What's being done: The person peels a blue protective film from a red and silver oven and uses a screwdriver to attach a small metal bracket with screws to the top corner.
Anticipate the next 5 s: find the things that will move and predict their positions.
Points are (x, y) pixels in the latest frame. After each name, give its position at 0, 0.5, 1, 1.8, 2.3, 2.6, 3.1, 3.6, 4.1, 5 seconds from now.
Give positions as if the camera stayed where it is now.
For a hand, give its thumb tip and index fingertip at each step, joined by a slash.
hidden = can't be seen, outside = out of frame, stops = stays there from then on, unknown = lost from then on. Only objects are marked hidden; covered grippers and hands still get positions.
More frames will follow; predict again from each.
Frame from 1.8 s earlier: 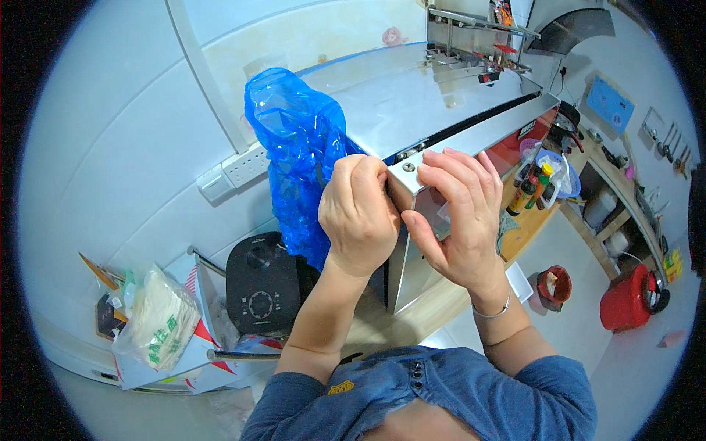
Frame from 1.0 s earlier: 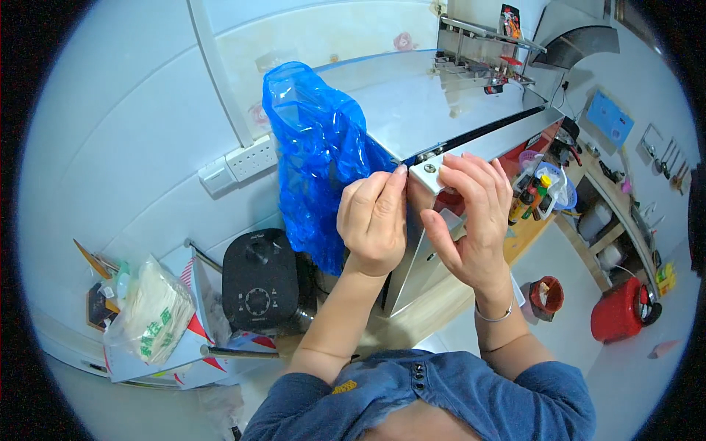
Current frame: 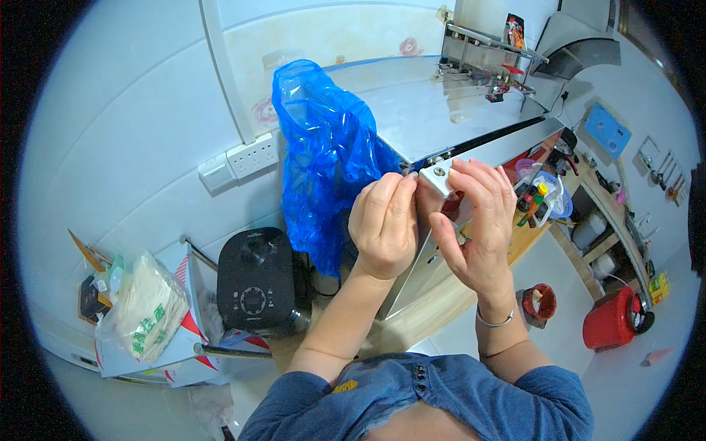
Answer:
left hand: (412, 187)/(410, 173) (410, 186)/(408, 174) (398, 170)/(397, 179) (408, 183)/(408, 205) (393, 206)/(392, 191) (380, 218)/(387, 209) (390, 212)/(392, 205) (403, 188)/(413, 169) (406, 190)/(416, 173) (405, 190)/(410, 171)
right hand: (433, 213)/(452, 173) (434, 214)/(452, 173) (439, 212)/(453, 176) (452, 163)/(452, 150) (430, 178)/(427, 169) (435, 171)/(427, 163) (472, 132)/(459, 150) (449, 165)/(444, 163) (429, 183)/(430, 168) (438, 182)/(427, 166)

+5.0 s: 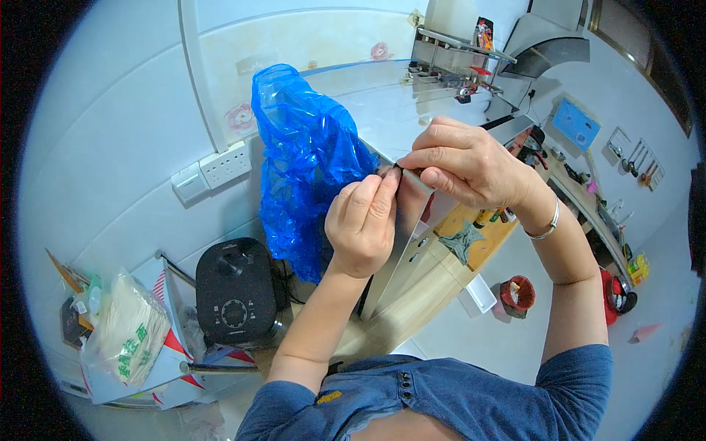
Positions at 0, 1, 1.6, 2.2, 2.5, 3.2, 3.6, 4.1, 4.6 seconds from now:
left hand: (387, 190)/(392, 170) (387, 188)/(392, 171) (389, 178)/(391, 172) (387, 170)/(385, 174) (389, 179)/(386, 174) (390, 188)/(393, 173) stops
right hand: (422, 180)/(409, 165) (423, 169)/(411, 164) (424, 165)/(414, 163) (423, 165)/(409, 163) (429, 159)/(414, 155) (419, 173)/(409, 165) (423, 174)/(413, 166) (424, 168)/(414, 164) (420, 168)/(411, 164)

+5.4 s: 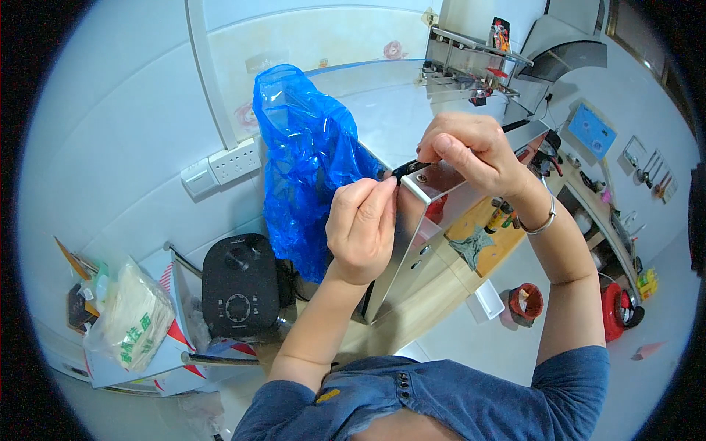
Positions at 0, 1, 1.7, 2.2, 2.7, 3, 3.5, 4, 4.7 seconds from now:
left hand: (386, 190)/(391, 181) (384, 191)/(382, 190) (387, 183)/(391, 175) (376, 194)/(374, 192) (361, 225)/(368, 215) (359, 226)/(363, 224) (317, 135)/(308, 131) (303, 46)/(273, 53) (320, 97)/(314, 110)
right hand: (434, 141)/(431, 155) (425, 148)/(426, 161) (423, 156)/(423, 161) (424, 153)/(425, 161) (427, 149)/(428, 158) (434, 142)/(433, 155) (434, 143)/(436, 158) (432, 144)/(433, 160) (381, 154)/(379, 117)

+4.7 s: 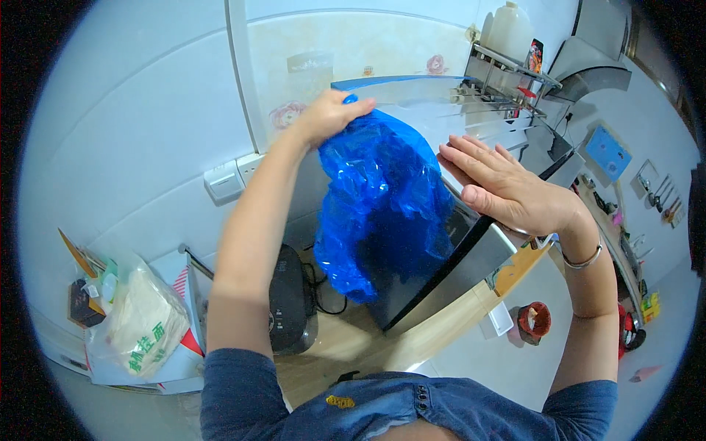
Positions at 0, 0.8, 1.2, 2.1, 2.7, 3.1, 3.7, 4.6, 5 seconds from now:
blue protective plastic film: (377, 196) (393, 213) (401, 204) (379, 207) (379, 230) (381, 243) (403, 250) (379, 276) (379, 268)
left hand: (377, 111)/(365, 123) (355, 144)/(368, 153) (390, 212)/(406, 159) (372, 236)/(348, 239) (323, 232)/(327, 235) (253, 254)/(253, 211) (418, 234)/(423, 232) (445, 238)/(438, 225) (453, 231)/(446, 219)

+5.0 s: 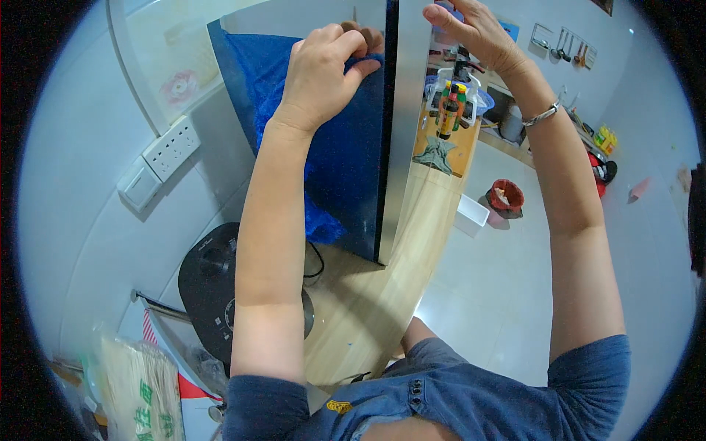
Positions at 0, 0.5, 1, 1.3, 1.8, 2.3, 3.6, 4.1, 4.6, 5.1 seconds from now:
blue protective plastic film: (320, 143) (323, 143) (331, 134) (302, 116) (318, 127) (308, 125) (285, 119) (280, 107) (287, 102) (293, 110)
red and silver oven door with glass window: (428, 116) (428, 116) (428, 116) (428, 116) (396, 96) (429, 107) (503, 145) stops
left hand: (372, 62)/(359, 53) (371, 70)/(354, 64) (373, 69)/(347, 61) (360, 62)/(341, 67) (345, 60)/(328, 68) (354, 60)/(338, 64) (383, 65)/(374, 55) (385, 11)/outside (382, 2)/outside (377, 26)/(375, 8)
right hand: (421, 13)/outside (466, 3)/outside (489, 30)/(481, 27) (474, 10)/(466, 12) (453, 10)/(437, 19) (519, 34)/(501, 44) (642, 131)/(638, 136) (640, 108)/(642, 109) (640, 110)/(640, 109) (643, 115)/(644, 111)

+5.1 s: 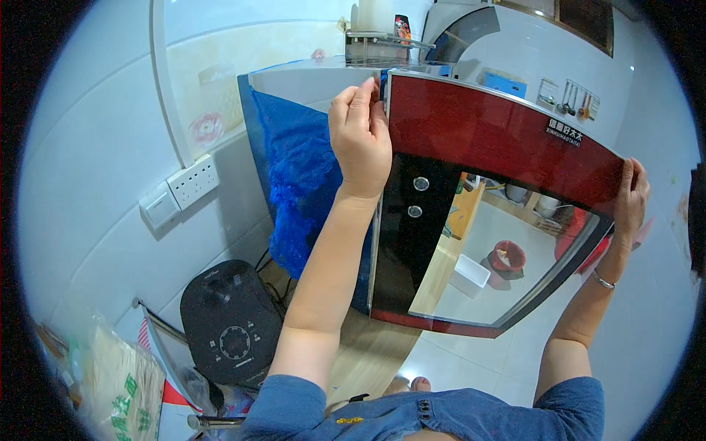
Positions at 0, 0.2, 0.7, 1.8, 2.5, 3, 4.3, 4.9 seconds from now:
blue protective plastic film: (303, 176) (303, 176) (303, 176) (300, 183) (303, 175) (295, 175) (293, 170) (302, 157)
red and silver oven door with glass window: (491, 205) (490, 204) (489, 203) (487, 206) (483, 202) (481, 199) (479, 196) (486, 196)
left hand: (377, 104)/(376, 87) (375, 105)/(376, 79) (378, 99)/(383, 80) (369, 141)/(363, 129) (369, 139)/(357, 133) (375, 140)/(356, 133) (382, 83)/(378, 72) (373, 77)/(380, 70)
right hand: (629, 163)/(632, 158) (629, 163)/(633, 158) (629, 164)/(633, 157) (628, 166)/(639, 157) (621, 161)/(630, 151) (617, 158)/(626, 147) (607, 151)/(614, 142) (426, 46)/(419, 38)

